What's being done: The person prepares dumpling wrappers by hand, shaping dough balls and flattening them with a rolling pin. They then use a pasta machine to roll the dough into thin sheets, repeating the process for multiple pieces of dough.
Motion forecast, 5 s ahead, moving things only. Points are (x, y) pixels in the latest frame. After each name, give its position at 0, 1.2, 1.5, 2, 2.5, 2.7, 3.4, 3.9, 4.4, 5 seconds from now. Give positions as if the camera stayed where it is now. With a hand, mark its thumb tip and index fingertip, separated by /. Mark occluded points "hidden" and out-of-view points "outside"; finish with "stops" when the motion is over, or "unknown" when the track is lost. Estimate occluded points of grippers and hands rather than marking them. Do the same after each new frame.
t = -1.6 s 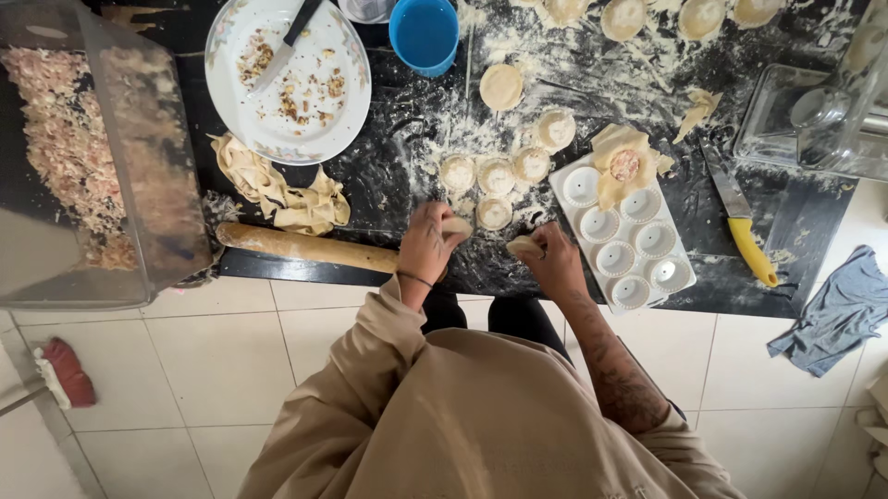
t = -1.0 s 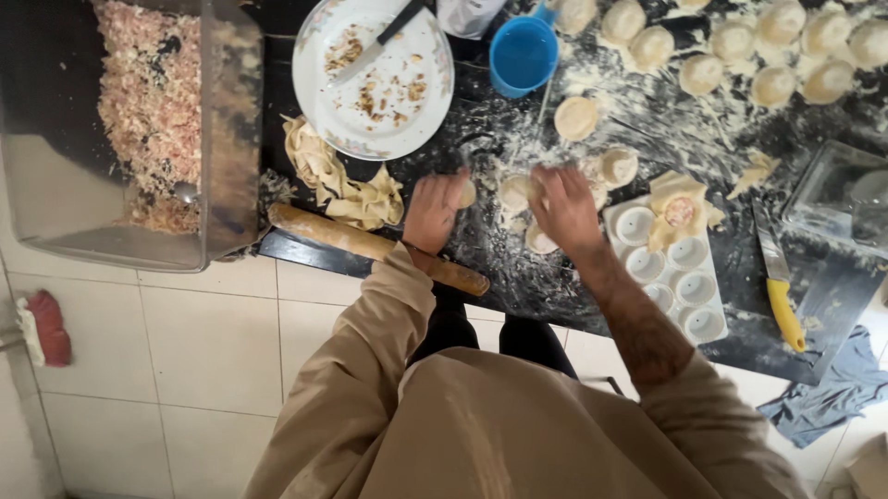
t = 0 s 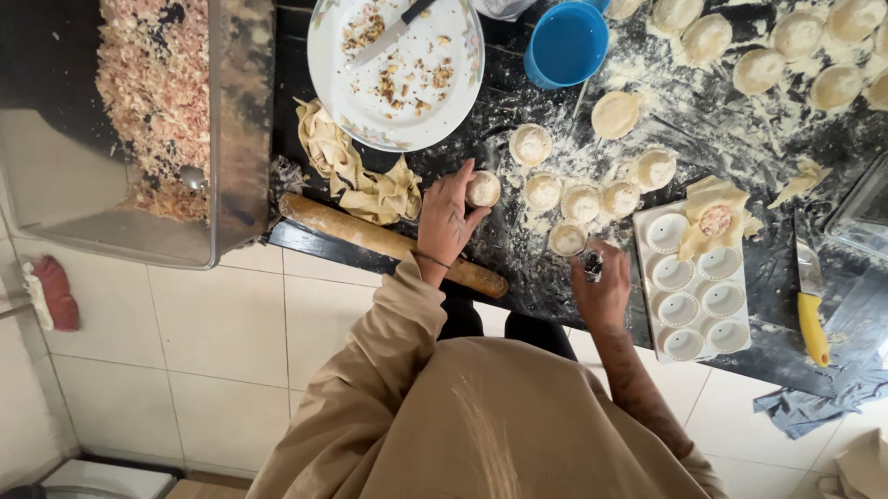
round filled dumpling: (481, 189) (475, 200) (474, 204) (481, 206) (515, 211) (512, 219) (501, 232) (496, 213) (500, 207) (509, 190)
left hand: (488, 210)/(468, 159) (481, 216)/(468, 186) (484, 225)/(467, 184) (496, 225)/(482, 192) (510, 223)/(516, 197) (504, 216)/(513, 203) (502, 223)/(501, 211) (512, 232)/(497, 189) (514, 223)/(512, 205) (529, 208)/(518, 188)
right hand: (575, 259)/(593, 245) (561, 225)/(579, 211) (566, 219)/(585, 202) (554, 207)/(567, 190) (517, 229)/(518, 204) (514, 235)/(516, 208) (508, 231)/(500, 217) (511, 225)/(507, 205) (566, 102)/(598, 65) (548, 190)/(532, 157)

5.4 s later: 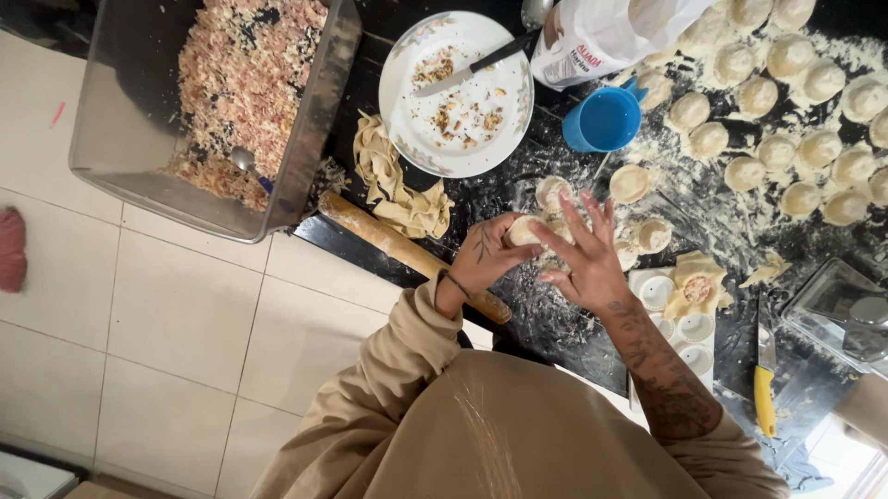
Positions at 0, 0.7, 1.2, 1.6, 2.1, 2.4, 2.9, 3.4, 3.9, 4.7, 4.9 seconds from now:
round filled dumpling: (524, 231) (512, 232) (508, 239) (519, 244) (521, 240) (532, 216) (514, 206) (516, 203) (507, 203) (537, 222) (603, 216)
left hand: (540, 249)/(535, 229) (524, 245)/(519, 233) (519, 255)/(513, 238) (523, 260)/(521, 246) (525, 252)/(519, 227) (540, 230)/(537, 206) (525, 223)/(522, 205) (532, 220)/(525, 203) (526, 220)/(515, 210) (538, 232)/(538, 218) (605, 237)/(596, 210)
right hand: (537, 275)/(531, 226) (587, 151)/(609, 135) (545, 255)/(540, 220) (568, 261)/(577, 235) (719, 181)/(730, 167) (638, 2)/outside (664, 16)/(663, 16) (571, 174)/(568, 166) (530, 225)/(524, 184) (556, 245)/(582, 200) (636, 252)/(658, 229)

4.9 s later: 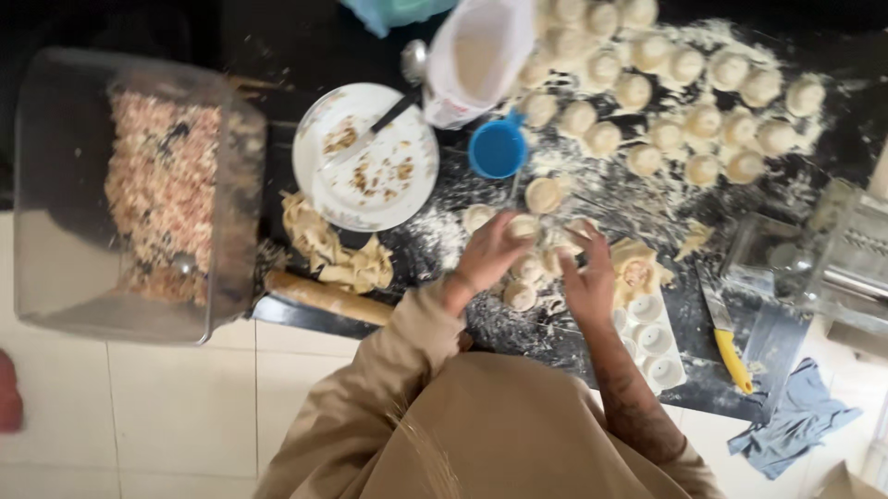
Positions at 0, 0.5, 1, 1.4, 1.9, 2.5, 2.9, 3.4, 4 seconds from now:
round filled dumpling: (522, 227) (588, 177) stops
round filled dumpling: (544, 194) (535, 200) (526, 205) (556, 255) (558, 263) (542, 169) (548, 159) stops
round filled dumpling: (581, 231) (581, 231) (581, 231) (581, 231) (581, 231) (581, 231) (581, 231) (584, 239) (618, 214)
left hand: (531, 245)/(520, 220) (572, 180)/(573, 160) (509, 216)/(511, 189) (535, 256)/(547, 236) (542, 288)/(534, 226) (537, 177)/(518, 167) (486, 239)/(481, 216) (458, 267)/(453, 248) (473, 287)/(460, 256)
right hand: (561, 254)/(572, 228) (642, 300)/(667, 283) (603, 281)/(625, 261) (567, 257)/(543, 248) (564, 252)/(544, 239) (628, 273)/(634, 258) (567, 268)/(586, 235) (573, 251)/(592, 218) (524, 271)/(537, 247)

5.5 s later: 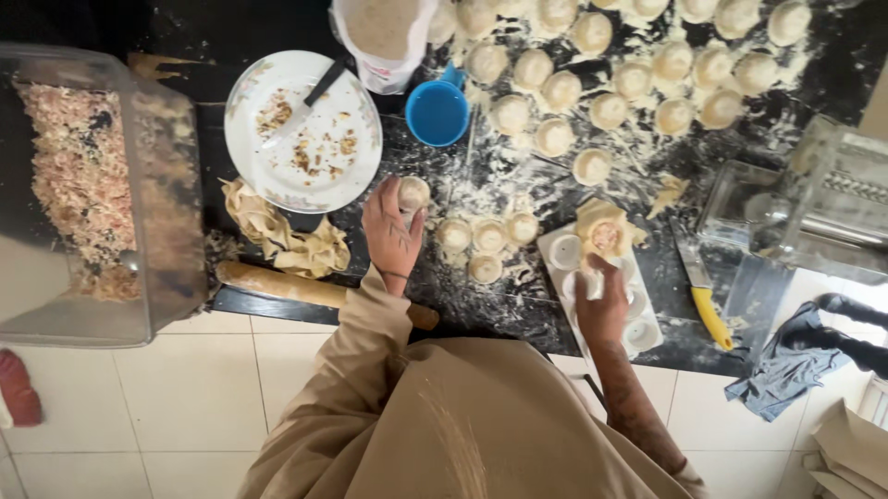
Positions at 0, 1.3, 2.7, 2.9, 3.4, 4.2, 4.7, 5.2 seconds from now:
round filled dumpling: (412, 194) (394, 184) stops
bunch of dough scraps: (284, 234) (232, 205) (301, 275) (278, 298) (388, 284) (669, 288) (646, 296) (641, 317)
white plastic dumpling mold tray: (599, 291) (599, 291) (599, 291) (599, 291) (599, 291) (599, 291) (599, 291) (590, 273)
left hand: (423, 211)/(398, 180) (271, 199)/(214, 172) (324, 260)/(312, 236) (293, 276)/(290, 251) (361, 263)/(382, 250) (574, 282)/(551, 261) (471, 243)/(439, 234) (588, 309)/(572, 283)
right hand: (578, 276)/(593, 260) (381, 305)/(375, 279) (340, 263)/(354, 224) (335, 257)/(332, 251) (409, 258)/(406, 214) (658, 261)/(665, 262) (634, 275)/(636, 268) (624, 291)/(624, 288)

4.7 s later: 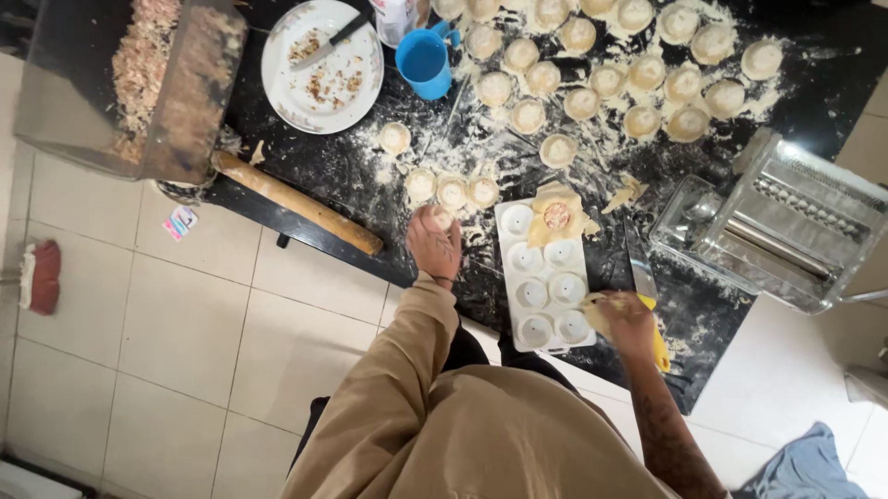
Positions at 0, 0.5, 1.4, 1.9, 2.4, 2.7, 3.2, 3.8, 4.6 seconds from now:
bunch of dough scraps: (601, 310) (584, 321) (638, 350) (645, 331) (451, 246) (416, 193) (349, 186) (348, 200) (318, 183)
small clump of dough scraps: hidden hidden hidden hidden hidden (244, 151) (180, 134) stops
left hand: (457, 218)/(433, 202) (534, 289)/(527, 263) (635, 299)/(626, 322) (653, 315)/(638, 322) (410, 217)/(424, 223) (277, 133)/(276, 125) (328, 177)/(313, 153) (334, 181)/(347, 195) (289, 186)/(295, 189)
right hand: (601, 300)/(607, 296) (586, 307)/(587, 307) (640, 362)/(656, 344) (650, 324)/(647, 324) (452, 221)/(459, 218) (414, 168)/(419, 159) (378, 174)/(363, 180) (347, 207)/(353, 175) (347, 167)/(347, 172)

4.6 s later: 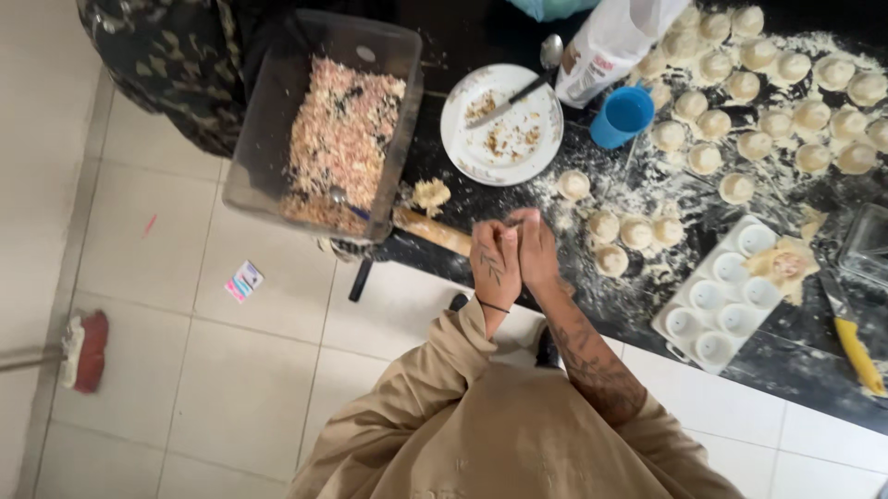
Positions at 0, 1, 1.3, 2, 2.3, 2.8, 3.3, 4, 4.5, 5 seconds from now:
bunch of dough scraps: (513, 231) (535, 247) (523, 242) (521, 248) (510, 232) (521, 237) (516, 232) (545, 249) (592, 250) (556, 259)
left hand: (512, 233)/(504, 237) (529, 225)/(527, 240) (503, 218)/(515, 229) (512, 225)/(514, 236) (491, 206)/(500, 231) (488, 223)/(510, 223) (499, 211)/(503, 220) (539, 230)/(537, 237) (593, 257)/(585, 252) (557, 247)/(550, 249)
right hand: (532, 217)/(518, 222) (558, 232)/(535, 248) (559, 240)/(547, 238) (523, 229)/(521, 247) (551, 242)/(538, 236) (527, 219)/(526, 229) (530, 227)/(525, 224) (557, 242)/(541, 249) (613, 263)/(600, 256) (577, 269)/(560, 258)

